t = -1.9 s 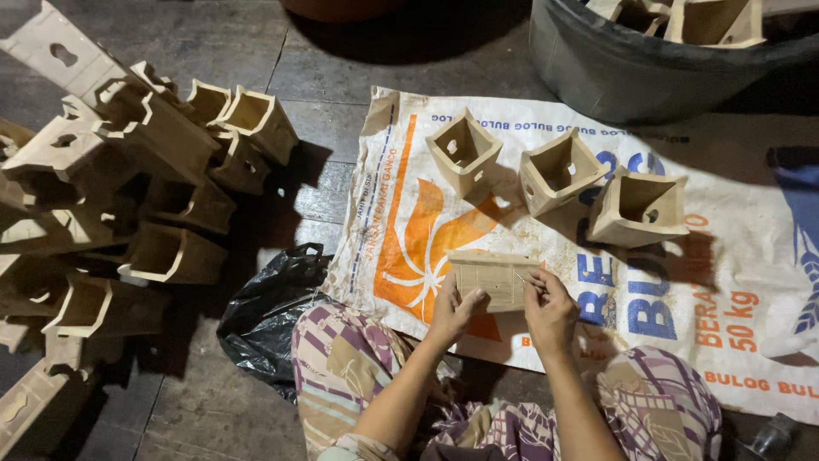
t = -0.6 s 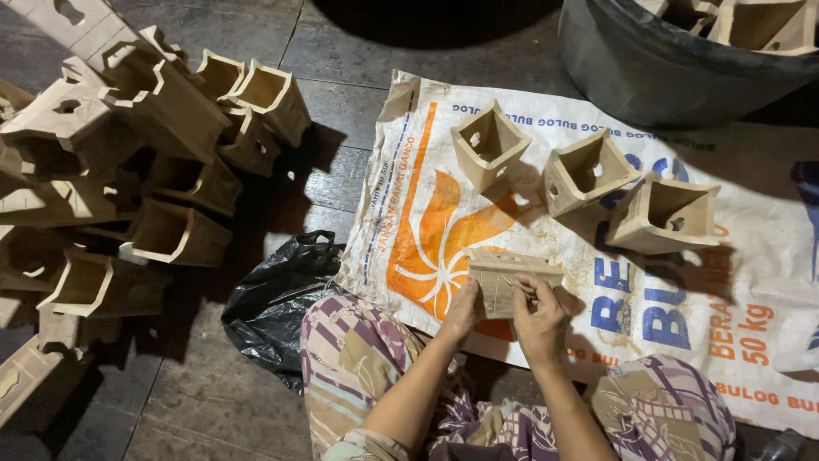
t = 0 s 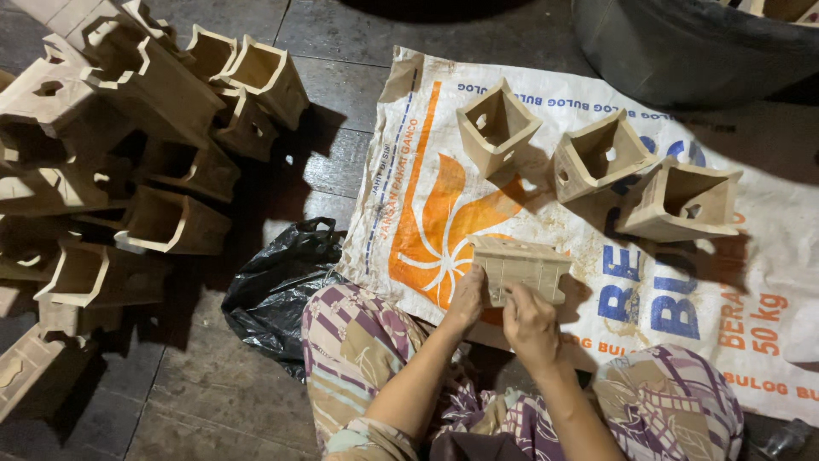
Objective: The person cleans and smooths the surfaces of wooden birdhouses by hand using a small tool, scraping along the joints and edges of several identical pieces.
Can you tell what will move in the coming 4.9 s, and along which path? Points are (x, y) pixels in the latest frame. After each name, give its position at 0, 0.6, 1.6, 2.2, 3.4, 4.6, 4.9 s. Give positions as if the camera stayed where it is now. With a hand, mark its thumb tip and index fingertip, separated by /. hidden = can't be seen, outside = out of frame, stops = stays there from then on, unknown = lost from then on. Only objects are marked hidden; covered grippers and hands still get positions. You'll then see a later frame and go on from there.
small wooden birdhouse with cut-out holes: (518, 271) (525, 261) (530, 267) (533, 269) (531, 261) (444, 150) (444, 150)
small thin metal scraping tool: (504, 289) (602, 285) (560, 271) hidden hidden (577, 293) (570, 291)
left hand: (486, 258)/(509, 272) (519, 282)/(508, 269) (523, 282)/(516, 258) (526, 277)/(517, 257) (519, 269)/(513, 248) (302, 141)/(270, 121) (177, 124)/(98, 51)
right hand: (508, 299)/(501, 290) (612, 295)/(629, 280) (566, 283)/(571, 269) (556, 319)/(553, 310) (549, 333)/(546, 314) (587, 297)/(590, 282) (580, 295)/(584, 279)

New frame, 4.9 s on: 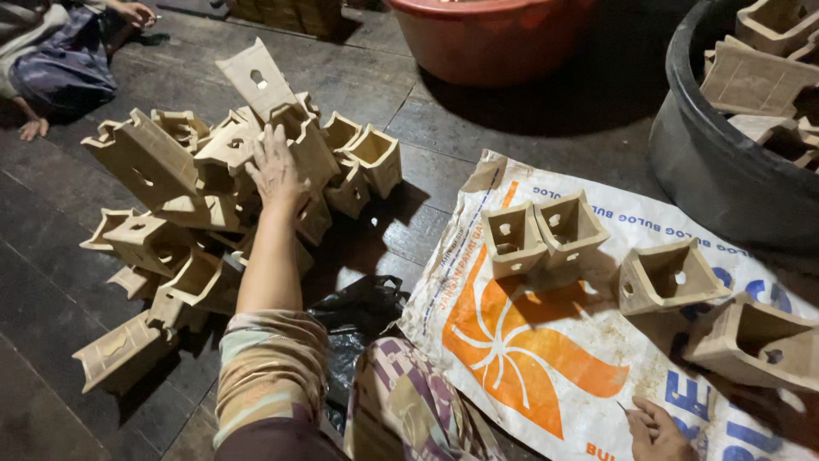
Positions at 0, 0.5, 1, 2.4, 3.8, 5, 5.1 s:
wooden birdhouse with cut-out holes and scored lines: (305, 146) (308, 174) (509, 341) (525, 347) stops
small thin metal scraping tool: (622, 407) (623, 405) (644, 408) (594, 382) (558, 376) (535, 357) (528, 354)
left hand: (308, 183)/(279, 128) (311, 182)/(297, 173) (509, 321)/(523, 310) (503, 334)/(503, 345) (497, 339)/(512, 353) (492, 334)/(511, 323) (490, 334)/(509, 322)
right hand: (633, 415)/(638, 398) (634, 412)/(635, 399) (654, 419)/(657, 402) (602, 399)/(614, 380) (567, 388)/(571, 368) (544, 366)/(548, 350) (535, 362)/(539, 348)

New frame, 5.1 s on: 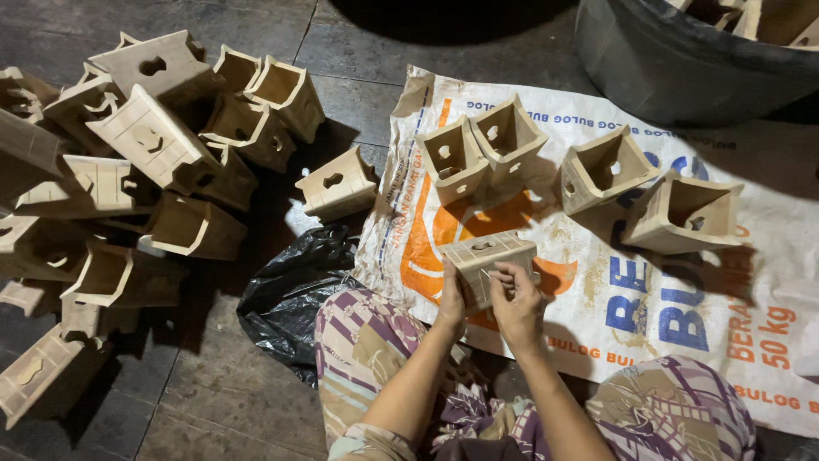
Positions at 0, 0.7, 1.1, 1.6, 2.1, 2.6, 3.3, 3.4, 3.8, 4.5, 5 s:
small thin metal scraping tool: (488, 274) (484, 277) (485, 293) (485, 275) (486, 292) (475, 275) (469, 279) (474, 289) (479, 277) (478, 302) (536, 271)
left hand: (447, 262)/(465, 247) (444, 252)/(466, 242) (444, 255)/(464, 245) (446, 255)/(464, 246) (443, 250)/(475, 250) (448, 253)/(475, 247) (447, 249)/(475, 246) (446, 247)/(477, 245) (446, 250)/(478, 246) (449, 242)/(485, 248) (482, 257)/(477, 273)
right hand: (496, 280)/(497, 266) (487, 279)/(486, 270) (490, 301)/(485, 292) (495, 283)/(497, 270) (490, 299)/(485, 287) (484, 281)/(488, 268) (472, 284)/(469, 275) (475, 295)/(473, 286) (488, 286)/(489, 272) (484, 307)/(478, 297) (547, 280)/(557, 265)

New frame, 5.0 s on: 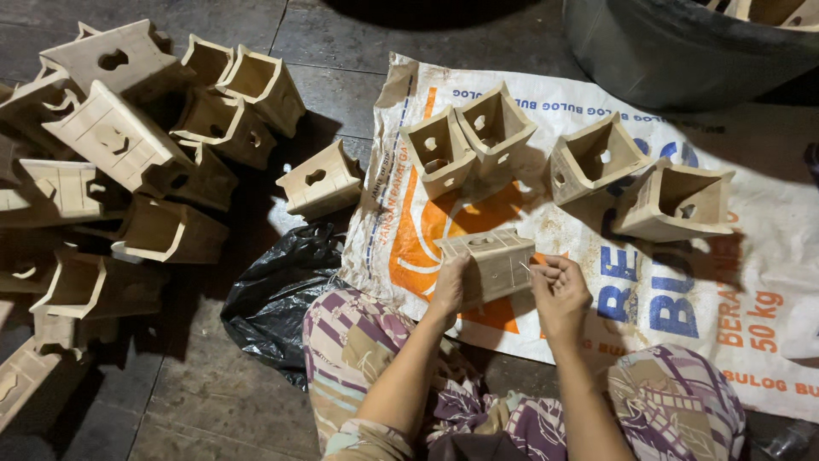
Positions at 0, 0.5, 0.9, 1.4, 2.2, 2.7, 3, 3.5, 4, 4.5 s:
small thin metal scraping tool: (526, 266) (519, 267) (531, 286) (533, 266) (541, 297) (547, 271) (542, 256) (541, 280) (536, 259) (526, 251)
left hand: (470, 253)/(466, 270) (475, 259)/(472, 273) (480, 249)/(476, 267) (482, 257)/(481, 273) (477, 252)/(481, 252) (494, 269)/(482, 255) (497, 272)/(482, 256) (494, 274)/(481, 258) (484, 272)/(471, 260) (492, 268)/(478, 254)
right hand: (537, 275)/(547, 260) (528, 274)/(528, 263) (534, 299)/(536, 286) (542, 271)/(549, 260) (553, 320)/(548, 292) (559, 286)/(571, 267) (551, 265)/(557, 250) (545, 295)/(541, 278) (543, 268)/(553, 247) (532, 261)/(531, 242)

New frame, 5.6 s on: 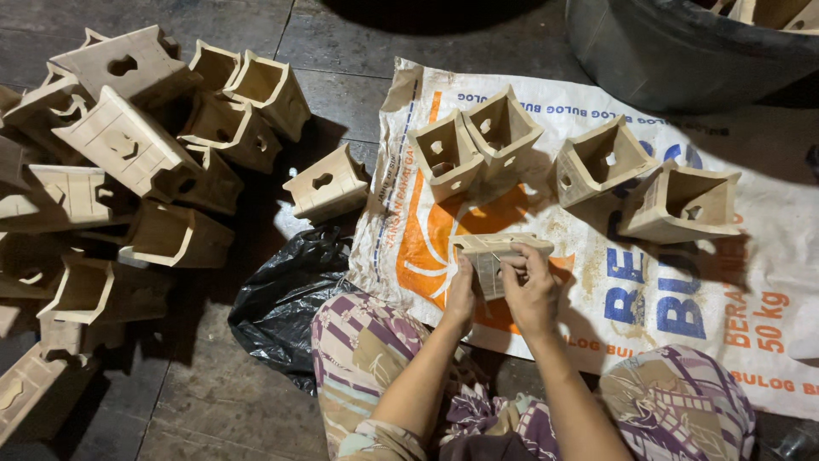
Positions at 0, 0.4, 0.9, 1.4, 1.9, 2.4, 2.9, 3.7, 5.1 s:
small thin metal scraping tool: (496, 257) (495, 262) (506, 303) (484, 251) (484, 275) (520, 277) (558, 279) (539, 266) (536, 270)
left hand: (475, 241)/(487, 247) (473, 247)/(485, 246) (473, 244)/(481, 241) (466, 246)/(469, 242) (463, 251)/(465, 248) (449, 227)/(477, 240) (525, 281)/(521, 284) (506, 280)/(483, 298) (502, 271)/(490, 285)
right hand: (508, 266)/(514, 247) (503, 270)/(501, 251) (512, 315)/(507, 294) (490, 256)/(490, 239) (488, 282)/(480, 265) (522, 335)/(510, 317) (574, 289)/(585, 274) (547, 271)/(543, 268) (544, 278)/(536, 272)

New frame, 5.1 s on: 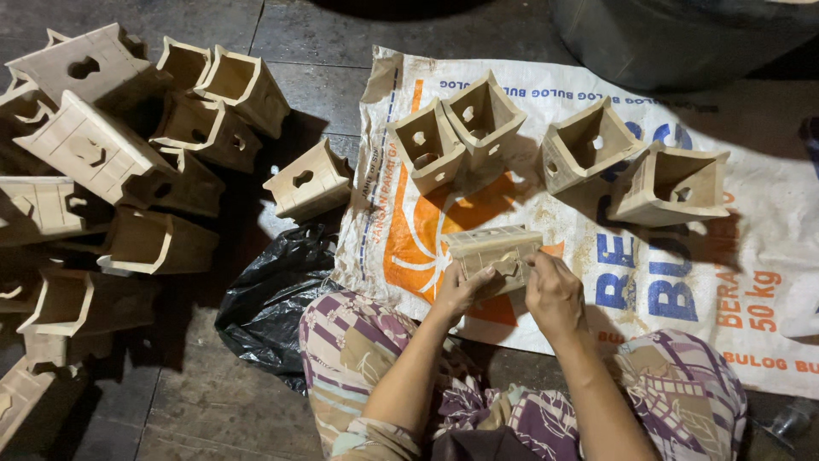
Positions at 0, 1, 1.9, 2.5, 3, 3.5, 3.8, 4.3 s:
small thin metal scraping tool: (526, 262) (490, 262) (490, 263) (499, 285) (474, 264) (481, 277) (482, 275) (475, 266)
left hand: (491, 265)/(480, 280) (431, 245)/(482, 284) (430, 242)/(481, 291) (433, 246)/(489, 289) (431, 233)/(493, 272) (439, 258)/(497, 270) (431, 241)/(487, 282) (439, 257)/(493, 275)
right hand: (534, 271)/(525, 264) (497, 271)/(488, 262) (501, 269)/(492, 264) (506, 303)/(500, 301) (487, 273)/(480, 271) (496, 295)/(487, 298) (491, 284)/(485, 280) (486, 273)/(473, 273)

